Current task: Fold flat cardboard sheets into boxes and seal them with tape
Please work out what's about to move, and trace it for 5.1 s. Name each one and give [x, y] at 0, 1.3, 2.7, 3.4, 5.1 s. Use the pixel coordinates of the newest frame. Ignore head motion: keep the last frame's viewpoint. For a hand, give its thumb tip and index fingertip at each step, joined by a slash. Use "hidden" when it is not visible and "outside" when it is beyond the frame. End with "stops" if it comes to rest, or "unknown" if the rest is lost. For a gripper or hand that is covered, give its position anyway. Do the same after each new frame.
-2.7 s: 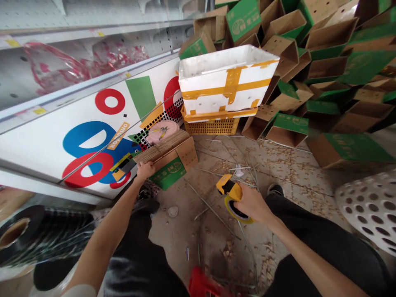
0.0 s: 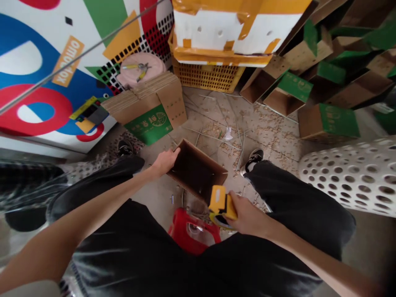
yellow tape dispenser: [221, 205] [197, 175] [212, 168] [203, 162] [199, 168]
left hand: [171, 157]/[177, 152] [185, 176]/[185, 173] [187, 158]/[187, 153] [185, 161]/[180, 157] [187, 161]/[183, 157]
right hand: [227, 216]/[223, 206] [202, 184]/[206, 174] [208, 174]/[214, 168] [202, 170]/[209, 164] [194, 175]/[204, 170]

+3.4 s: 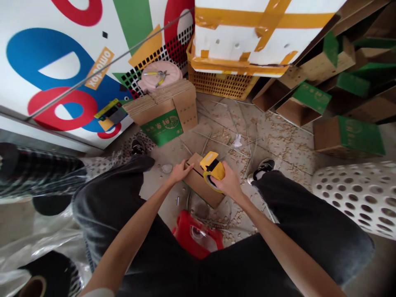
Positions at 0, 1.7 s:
right hand: [211, 176]/[218, 171] [203, 180]/[212, 175]

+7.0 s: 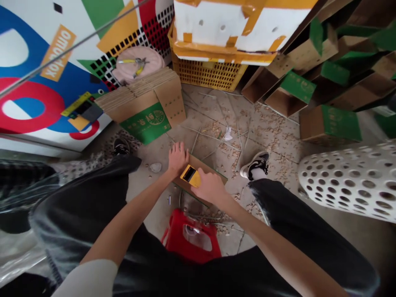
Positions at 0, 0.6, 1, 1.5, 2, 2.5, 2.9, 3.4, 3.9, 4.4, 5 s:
yellow tape dispenser: [191, 176] [204, 184] [230, 202] [220, 200] [231, 182] [252, 148] [251, 145] [241, 146] [238, 149] [235, 151] [234, 152]
brown and green cardboard box: [198, 179] [195, 179] [196, 181] [196, 182] [194, 180] [195, 179] [183, 167] [180, 161] stops
left hand: [188, 151]/[184, 144] [203, 161]/[205, 158] [203, 162]/[202, 162] [201, 162]/[201, 163] [201, 162]/[201, 162] [211, 203]/[214, 183] [180, 161]/[171, 142] [168, 142]/[165, 137] [173, 144]/[166, 136] [168, 140]/[165, 137] [170, 145]/[167, 134]
right hand: [193, 187]/[200, 176] [203, 193]/[211, 184] [228, 208]/[233, 199] [223, 208]/[227, 201] unknown

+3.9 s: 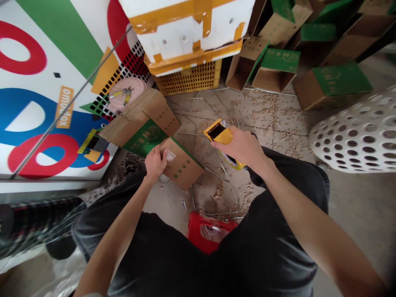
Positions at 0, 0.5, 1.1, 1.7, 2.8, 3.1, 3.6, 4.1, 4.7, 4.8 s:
yellow tape dispenser: [220, 137] [219, 140] [218, 141] [217, 143] [217, 145] stops
right hand: [213, 142]/[227, 137] [213, 146]/[226, 140] [212, 148]/[225, 141] [211, 150]/[225, 143] [211, 152]/[225, 144] stops

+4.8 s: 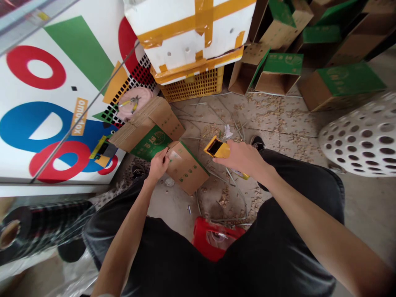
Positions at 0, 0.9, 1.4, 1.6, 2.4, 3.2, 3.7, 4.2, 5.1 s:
left hand: [169, 156]/[169, 148] [168, 156]/[170, 149] [168, 155]/[171, 149] [168, 154]/[171, 149] [175, 158]/[167, 152] [174, 158]/[167, 151] [173, 158]/[168, 151] [176, 159]/[167, 151] [179, 164]/[172, 156]

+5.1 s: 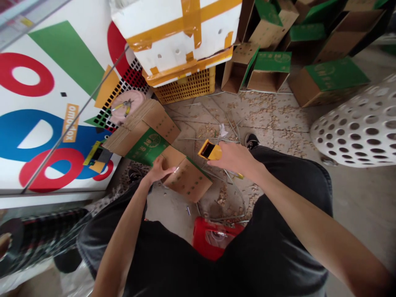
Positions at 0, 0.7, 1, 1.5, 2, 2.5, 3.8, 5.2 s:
yellow tape dispenser: [212, 152] [213, 151] [213, 151] [213, 152] [213, 152] [213, 153] [214, 154] [201, 161]
brown and green cardboard box: [183, 175] [185, 178] [187, 183] [190, 188] [190, 188] [189, 188] [201, 195] [195, 187]
left hand: [174, 165]/[167, 157] [184, 178]/[171, 162] [187, 186]/[170, 163] [176, 169]/[174, 168] [192, 186]/[177, 164] [176, 169]/[174, 167] [193, 191]/[190, 169] [178, 175]/[183, 165]
right hand: [208, 162]/[219, 151] [211, 160]/[221, 151] [210, 161]/[221, 151] [211, 162]/[221, 151] [210, 162]/[220, 151] [212, 162]/[221, 151] [212, 163]/[221, 152] [196, 166]/[206, 161]

